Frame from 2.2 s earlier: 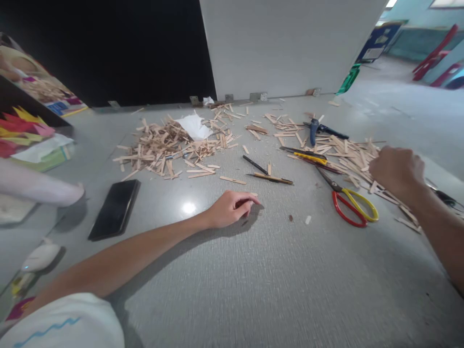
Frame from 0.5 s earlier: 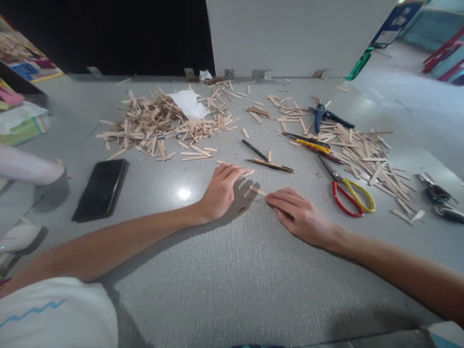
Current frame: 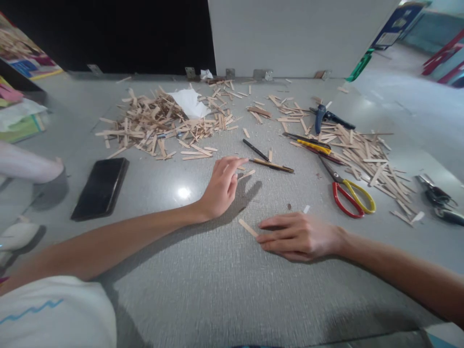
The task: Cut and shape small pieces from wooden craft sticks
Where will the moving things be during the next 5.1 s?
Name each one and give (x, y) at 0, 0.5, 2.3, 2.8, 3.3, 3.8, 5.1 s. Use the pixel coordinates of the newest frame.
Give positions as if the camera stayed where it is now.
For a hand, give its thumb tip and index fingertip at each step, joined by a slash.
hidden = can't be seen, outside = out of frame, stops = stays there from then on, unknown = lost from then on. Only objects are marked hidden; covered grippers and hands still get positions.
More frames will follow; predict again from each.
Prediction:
wooden craft stick: (248, 228) (280, 168) (254, 185) (263, 193) (269, 201) (261, 197) (255, 194)
black pencil: (256, 150) (256, 150) (256, 150) (261, 141) (283, 161) (283, 180) (285, 175)
left hand: (233, 173)/(250, 163) (232, 172)/(245, 160) (239, 186)/(251, 191) (247, 192)/(258, 194) (255, 199)/(255, 202) (255, 198)/(253, 203) (232, 171)/(243, 167)
right hand: (274, 253)/(259, 252) (283, 189)/(276, 189) (260, 201)/(264, 208) (268, 146)/(265, 149) (263, 171)/(267, 174) (252, 196)/(268, 197) (252, 188)/(269, 197)

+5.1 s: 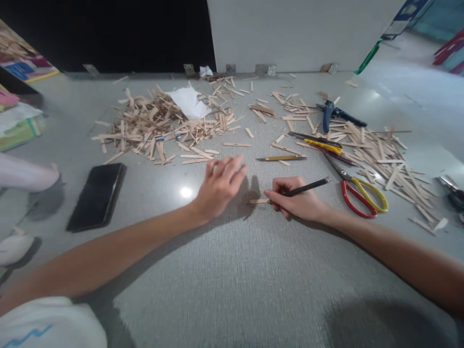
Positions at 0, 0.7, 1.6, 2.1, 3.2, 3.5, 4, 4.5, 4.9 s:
black pencil: (300, 189) (316, 196) (311, 194) (313, 190) stops
left hand: (236, 176)/(247, 171) (213, 138)/(235, 117) (237, 161)/(245, 141) (269, 229)/(268, 217) (244, 173)/(236, 180) (237, 160)/(230, 158) (266, 222)/(269, 210) (261, 222)/(266, 212) (261, 222)/(266, 212)
right hand: (257, 195)/(276, 203) (269, 190)/(286, 204) (267, 190)/(282, 203) (268, 183)/(278, 187) (266, 183)/(278, 195) (266, 184)/(277, 194) (266, 184)/(278, 194) (269, 180)/(280, 193) (268, 181)/(278, 188)

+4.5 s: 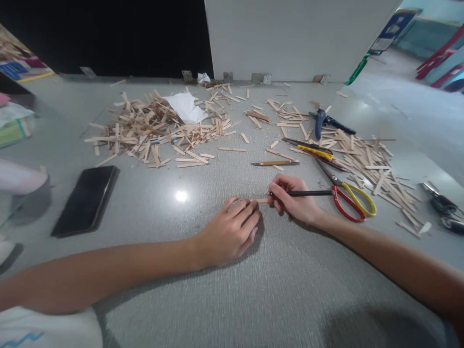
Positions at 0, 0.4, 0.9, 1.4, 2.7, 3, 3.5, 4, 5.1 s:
black pencil: (302, 193) (302, 195) (298, 195) (294, 197) stops
left hand: (255, 226)/(260, 216) (254, 226)/(260, 216) (256, 229)/(262, 218) (257, 232)/(261, 222) (259, 236)/(260, 224) (259, 236)/(261, 224) (259, 234)/(259, 224) stops
right hand: (263, 184)/(273, 197) (261, 186)/(272, 193) (255, 195)/(276, 206) (254, 197)/(275, 209) (250, 196)/(271, 208) (250, 196)/(272, 209) (252, 197)/(273, 208) stops

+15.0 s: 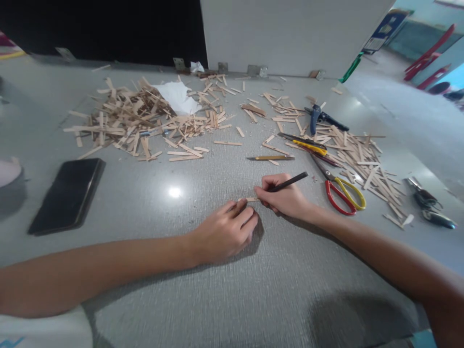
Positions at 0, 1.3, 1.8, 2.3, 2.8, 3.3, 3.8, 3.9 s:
wooden craft stick: (251, 199) (251, 200) (258, 204) (262, 204) (263, 212) (263, 215) (270, 221) (271, 224)
black pencil: (283, 184) (287, 180) (295, 189) (247, 150) stops
slim gold craft knife: (270, 158) (270, 158) (270, 158) (270, 158) (286, 155) (281, 168) (291, 170) (292, 169)
left hand: (250, 225)/(253, 220) (251, 225)/(253, 219) (255, 238)/(260, 234) (253, 228)/(260, 226) (246, 215)/(256, 216) (250, 224)/(256, 217) (256, 232)/(266, 223) (255, 234)/(267, 226)
right hand: (250, 190)/(268, 199) (256, 191)/(270, 197) (256, 179)/(264, 180) (271, 168)/(265, 170) (297, 160)/(288, 164) (281, 168)/(287, 174) (281, 164)/(286, 175) (278, 168)/(284, 180)

